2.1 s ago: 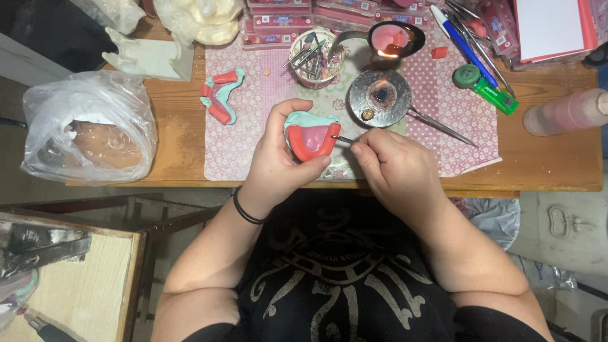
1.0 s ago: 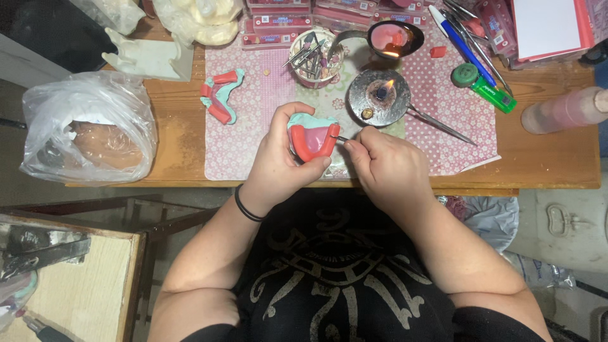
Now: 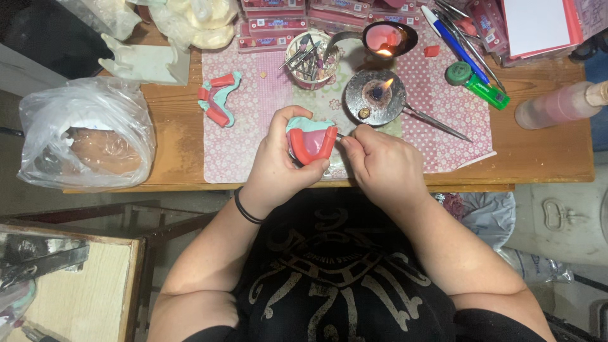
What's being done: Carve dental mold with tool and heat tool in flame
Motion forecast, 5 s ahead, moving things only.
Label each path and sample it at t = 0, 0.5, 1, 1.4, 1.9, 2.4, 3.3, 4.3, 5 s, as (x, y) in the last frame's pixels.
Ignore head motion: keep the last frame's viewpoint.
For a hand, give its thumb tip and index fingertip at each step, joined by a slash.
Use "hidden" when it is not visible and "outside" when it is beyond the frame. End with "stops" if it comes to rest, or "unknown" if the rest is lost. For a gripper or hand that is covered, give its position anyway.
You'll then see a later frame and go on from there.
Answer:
teal dental mold with full red wax rim: (311, 140) (311, 139) (277, 126) (279, 128) (286, 131) (286, 128) (284, 128) (308, 129) (331, 126)
metal wax carving knife: (346, 138) (347, 139) (347, 147) (385, 98) (449, 17) (506, 65) (502, 70) hidden (421, 108)
small red wax piece: hidden (340, 130) (376, 108) (411, 87) (403, 35) stops
left hand: (321, 165)/(305, 122) (322, 166)/(307, 122) (304, 147)/(271, 103) (305, 149)/(273, 102) (309, 152)/(279, 108) (310, 151)/(280, 107) (308, 152)/(278, 107) (333, 154)/(311, 110) (348, 153)/(328, 105)
right hand: (349, 138)/(362, 153) (353, 139)/(363, 157) (346, 138)/(341, 119) (403, 99)/(408, 81) (427, 28)/(420, 11) (483, 61)/(478, 59) (480, 65)/(475, 65) (446, 73)/(438, 84) (436, 84)/(434, 99)

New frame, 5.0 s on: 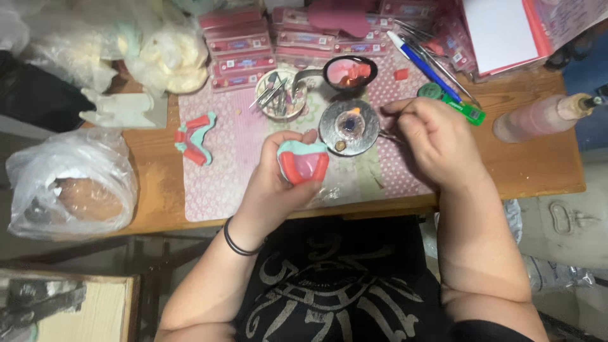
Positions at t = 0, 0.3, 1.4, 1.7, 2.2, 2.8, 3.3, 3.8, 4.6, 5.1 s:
teal dental mold with full red wax rim: (303, 161) (290, 172) (302, 167) (314, 166) (299, 163) (304, 176) stops
metal wax carving knife: (391, 137) hidden hidden (392, 122) (362, 148) (324, 180) (324, 181) (324, 178) (323, 173) (323, 170)
left hand: (321, 188)/(299, 141) (298, 194)/(290, 142) (300, 180)/(301, 134) (312, 179)/(316, 136) (293, 177)/(287, 134) (301, 188)/(299, 139) (304, 190)/(299, 145) (305, 194)/(296, 150) (310, 196)/(298, 154) (310, 197)/(297, 154)
right hand: (403, 114)/(404, 127) (428, 120)/(422, 112) (434, 109)/(417, 123) (396, 123)/(402, 138) (431, 122)/(425, 128) (330, 186)/(341, 188) (329, 184)/(343, 189) (330, 183)/(342, 189) (328, 177)/(339, 186) (325, 176)/(339, 185)

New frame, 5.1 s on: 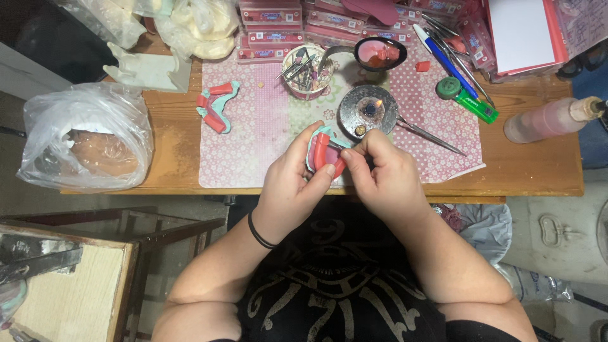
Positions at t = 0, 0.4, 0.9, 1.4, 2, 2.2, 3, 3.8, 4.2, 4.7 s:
teal dental mold with full red wax rim: (328, 152) (328, 152) (303, 138) (304, 138) (299, 129) (309, 134) (308, 153) (304, 134) stops
metal wax carving knife: (343, 146) (350, 135) (436, 80) hidden hidden hidden (352, 139) (332, 130) stops
small red wax piece: hidden (334, 124) (426, 66) (389, 47) (377, 44) stops
left hand: (328, 170)/(319, 128) (327, 163)/(325, 121) (300, 148)/(293, 109) (301, 149)/(294, 110) (305, 158)/(283, 103) (314, 164)/(290, 109) (319, 189)/(340, 120) (305, 159)/(317, 111) stops
right hand: (344, 151)/(357, 162) (358, 141)/(361, 145) (432, 91)/(433, 72) (436, 74)/(410, 45) (457, 83)/(447, 69) (369, 149)/(361, 139) (331, 149)/(328, 135) (347, 142)/(338, 135) (346, 139)/(335, 134) (345, 139)/(338, 138)

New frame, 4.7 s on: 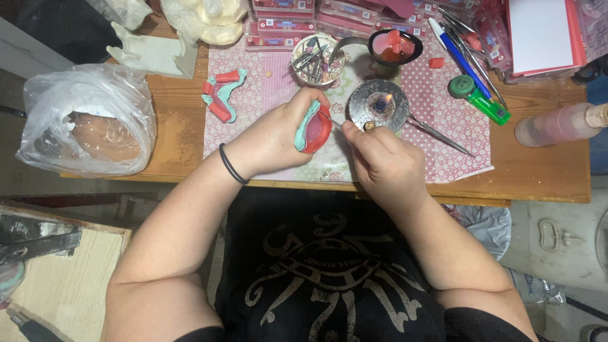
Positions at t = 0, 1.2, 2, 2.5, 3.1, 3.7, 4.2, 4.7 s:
metal wax carving knife: (339, 125) (340, 133) (340, 131) (339, 134) (340, 142) (340, 151) (340, 156) (341, 159)
right hand: (355, 135)/(348, 134) (353, 143)/(352, 145) (361, 142)/(350, 136) (359, 147)/(353, 145) (355, 157)/(350, 151) (351, 158)/(346, 153) (350, 159)/(342, 154) (352, 162)/(341, 155)

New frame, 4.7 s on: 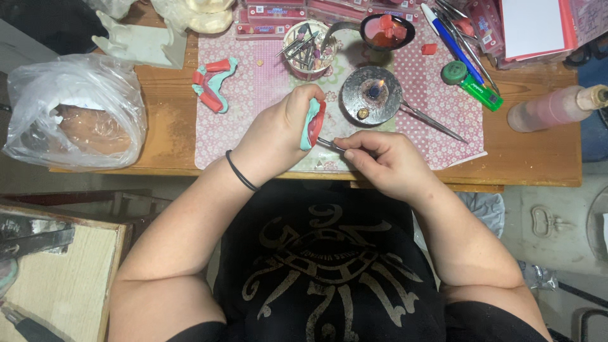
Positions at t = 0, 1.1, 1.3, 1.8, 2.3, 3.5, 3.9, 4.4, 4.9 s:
teal dental mold with full red wax rim: (313, 123) (309, 116) (305, 112) (303, 120) (296, 115) (307, 106) (322, 128) (327, 138) (321, 125)
metal wax carving knife: (335, 147) (336, 148) (342, 146) (335, 135) hidden (537, 10) (400, 116) (393, 113) (375, 115)
thin curled red wax strip: hidden (329, 122) (327, 120) (384, 111) (445, 101) hidden hidden hidden hidden
left hand: (311, 128)/(323, 94) (308, 126)/(314, 86) (305, 127)/(306, 82) (315, 135)/(311, 85) (310, 137)/(294, 78) (321, 138)/(300, 86) (333, 161)/(323, 99) (336, 177)/(330, 104) (320, 159)/(322, 85)
right hand: (347, 150)/(335, 144) (351, 150)/(340, 142) (354, 155)/(350, 149) (318, 142)/(322, 135) (452, 101)/(465, 87) (509, 18)/(512, 28) (362, 140)/(392, 155) (342, 137)/(375, 149) (364, 126)/(346, 144)

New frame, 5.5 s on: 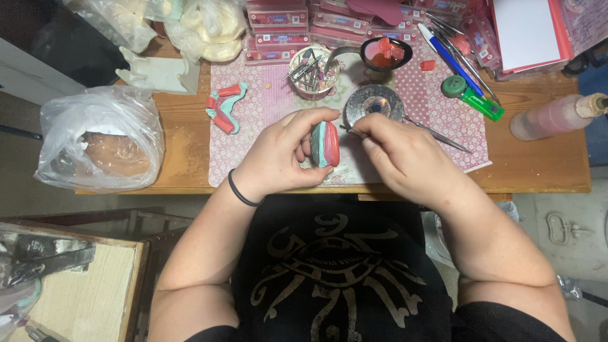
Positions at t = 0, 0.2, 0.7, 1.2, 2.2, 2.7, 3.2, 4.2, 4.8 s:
teal dental mold with full red wax rim: (325, 144) (327, 148) (327, 154) (327, 154) (325, 147) (325, 144) (323, 139) (313, 127) (314, 128)
metal wax carving knife: (353, 131) (345, 132) (345, 136) (345, 142) (345, 149) (346, 147) (345, 148) hidden hidden
left hand: (330, 170)/(334, 113) (330, 173)/(336, 116) (330, 177)/(340, 125) (330, 178)/(341, 127) (327, 175)/(328, 124) (329, 177)/(327, 123) (329, 172)/(324, 119) (326, 155)/(311, 105) (327, 156)/(312, 107)
right hand: (367, 141)/(355, 134) (338, 169)/(351, 139) (334, 180)/(365, 149) (334, 180)/(367, 158) (333, 168)/(367, 159) (338, 169)/(368, 156) (337, 164)/(368, 157) (390, 106)/(448, 117) unknown

